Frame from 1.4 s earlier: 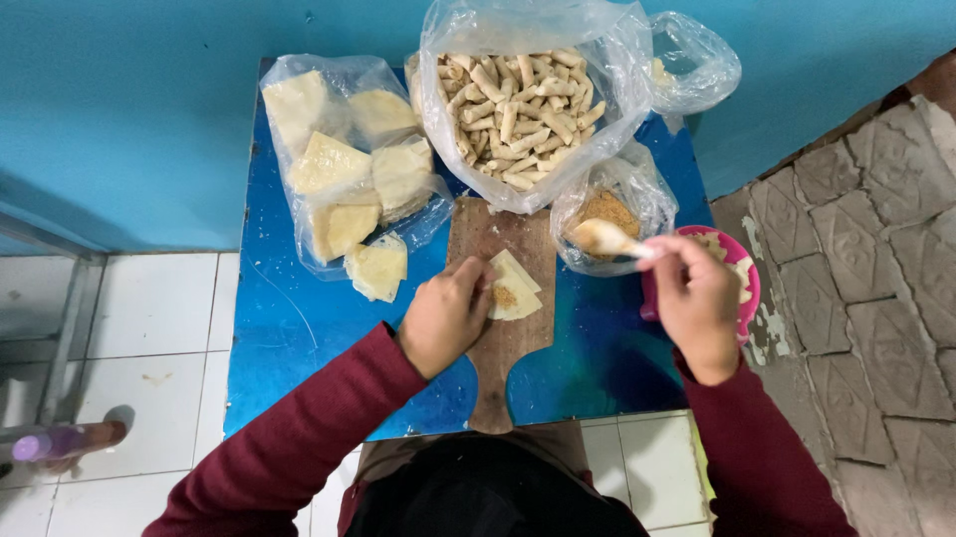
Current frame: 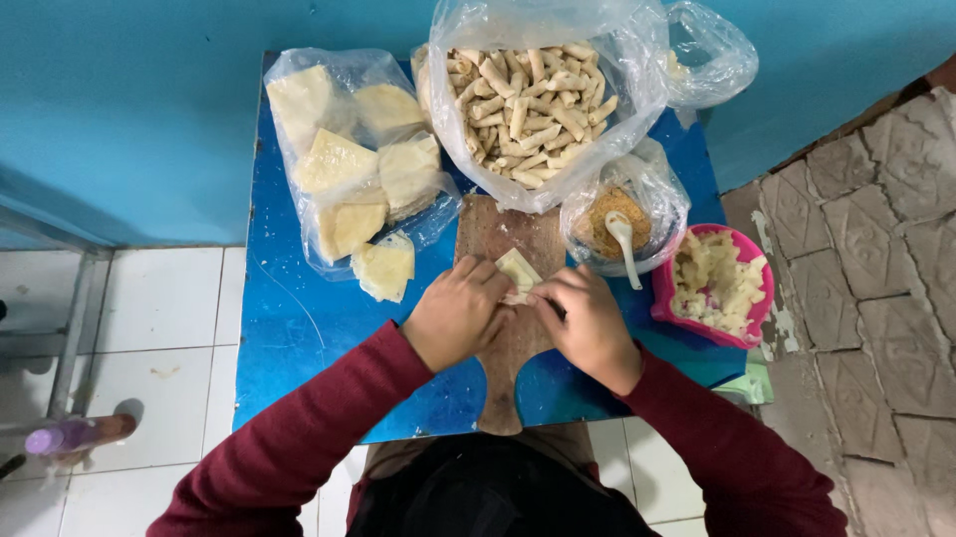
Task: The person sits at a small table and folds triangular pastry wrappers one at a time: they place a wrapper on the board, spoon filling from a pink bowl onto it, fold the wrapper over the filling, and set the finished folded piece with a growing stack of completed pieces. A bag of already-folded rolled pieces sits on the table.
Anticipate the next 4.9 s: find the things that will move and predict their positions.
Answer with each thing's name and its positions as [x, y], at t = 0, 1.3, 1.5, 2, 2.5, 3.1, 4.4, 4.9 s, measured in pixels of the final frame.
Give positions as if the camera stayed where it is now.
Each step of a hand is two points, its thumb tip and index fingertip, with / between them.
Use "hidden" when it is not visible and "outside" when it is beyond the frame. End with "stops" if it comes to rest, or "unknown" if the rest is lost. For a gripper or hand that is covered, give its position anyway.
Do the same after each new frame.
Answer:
white plastic spoon: [624, 243] [624, 243] [624, 243] [624, 243] [624, 243] hidden [632, 224] [631, 232]
triangular pastry wrapper: [517, 277] [516, 262] [517, 256] [517, 252] [508, 251] [581, 158] hidden hidden
left hand: [506, 317]/[504, 292] [504, 280]/[506, 267] [503, 273]/[511, 258] [503, 270]/[512, 252] [493, 273]/[484, 256] [496, 273]/[500, 254] [489, 277]/[496, 247] [485, 277]/[488, 240]
right hand: [532, 302]/[532, 295] [528, 277]/[525, 269] [530, 271]/[526, 261] [528, 266]/[526, 255] [520, 266]/[521, 247] [568, 190]/[610, 157] [651, 237]/[653, 230] [660, 231]/[653, 228]

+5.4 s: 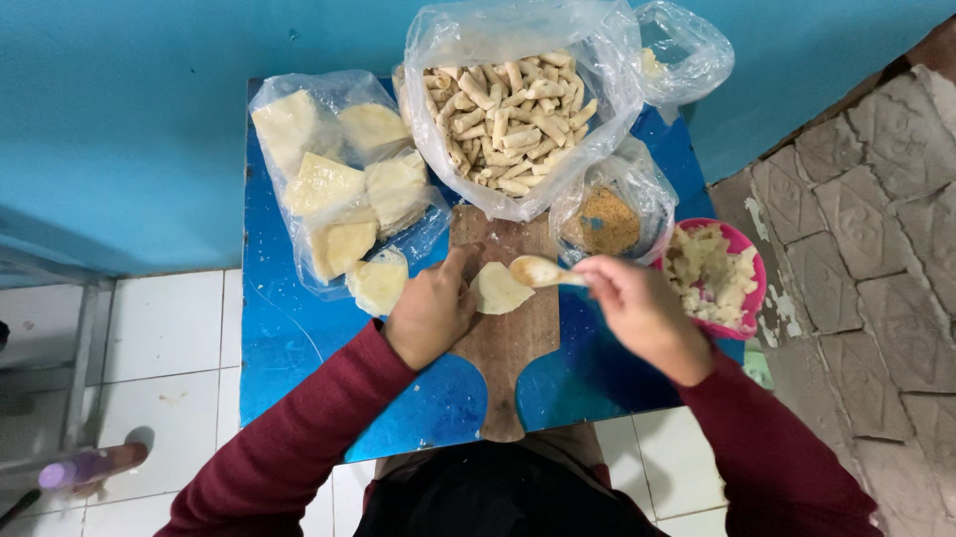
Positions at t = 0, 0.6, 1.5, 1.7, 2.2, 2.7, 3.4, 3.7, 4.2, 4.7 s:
white plastic spoon: [556, 274] [597, 243] [626, 244] stops
left hand: [474, 290]/[475, 251] [476, 288]/[478, 251] [489, 292]/[495, 251] [493, 288]/[495, 250] [490, 288]/[496, 261] [490, 291]/[495, 278] [495, 289]/[490, 278] [485, 279]/[482, 265] [481, 294]/[484, 276] [485, 287]/[489, 278]
right hand: [589, 279]/[579, 268] [622, 268]/[615, 244] [519, 292]/[524, 271] [520, 289]/[523, 263] [513, 278]/[511, 250] [511, 291]/[512, 252] [514, 287]/[516, 281] [513, 278]/[520, 270] [507, 284]/[506, 280] [504, 284]/[507, 278]

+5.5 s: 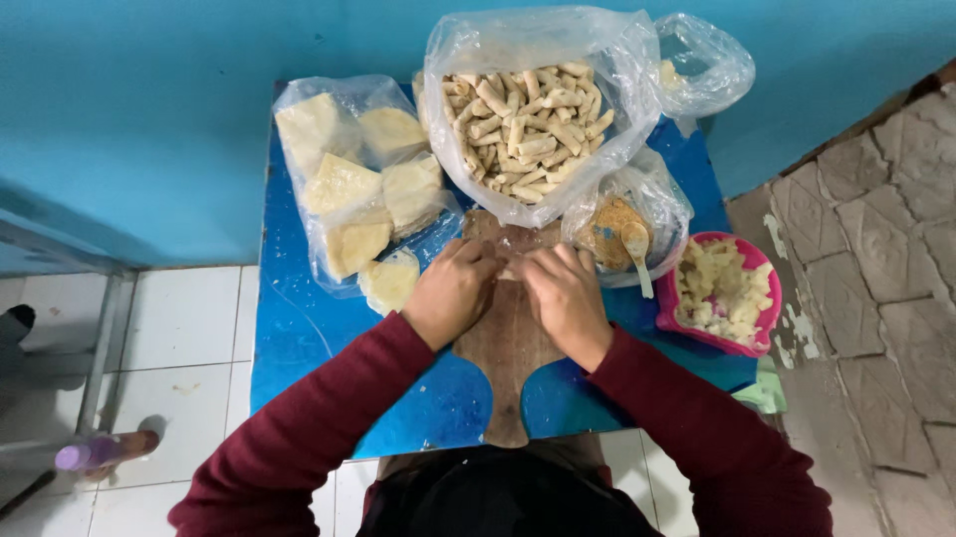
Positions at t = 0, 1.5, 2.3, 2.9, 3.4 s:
small stack of pastry wrappers: [388, 282] [397, 288] [352, 249] [352, 258] [352, 258]
clear plastic bag of wrappers: [363, 182] [352, 230] [349, 200] [364, 211] [364, 211]
left hand: [487, 283]/[503, 266] [338, 314]/[322, 277] [336, 271]/[345, 249] [463, 367]/[446, 335] [514, 441]/[479, 356]
right hand: [529, 280]/[515, 264] [363, 343]/[362, 310] [323, 251]/[307, 225] [505, 371]/[485, 323] [568, 382]/[559, 379]

